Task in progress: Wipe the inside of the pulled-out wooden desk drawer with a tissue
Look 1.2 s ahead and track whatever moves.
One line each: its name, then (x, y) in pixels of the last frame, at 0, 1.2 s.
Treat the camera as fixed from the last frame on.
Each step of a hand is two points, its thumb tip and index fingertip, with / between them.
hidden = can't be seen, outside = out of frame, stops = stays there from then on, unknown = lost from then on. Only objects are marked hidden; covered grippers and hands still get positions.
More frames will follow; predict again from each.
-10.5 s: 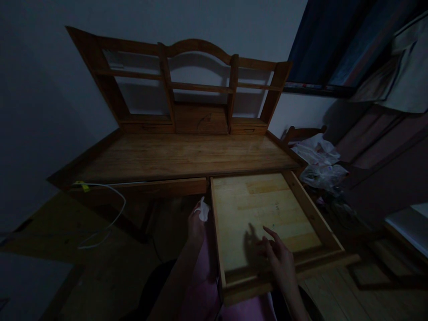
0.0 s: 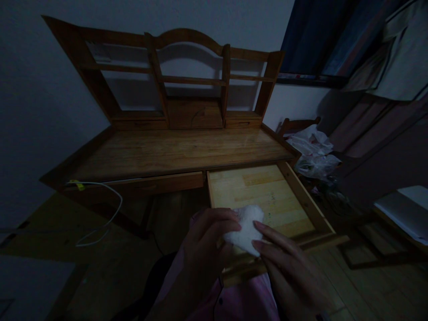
white tissue: (246, 228) (260, 230)
left hand: (228, 229)/(240, 230) (246, 243)/(252, 234)
right hand: (263, 254)/(253, 245) (271, 247)/(267, 248)

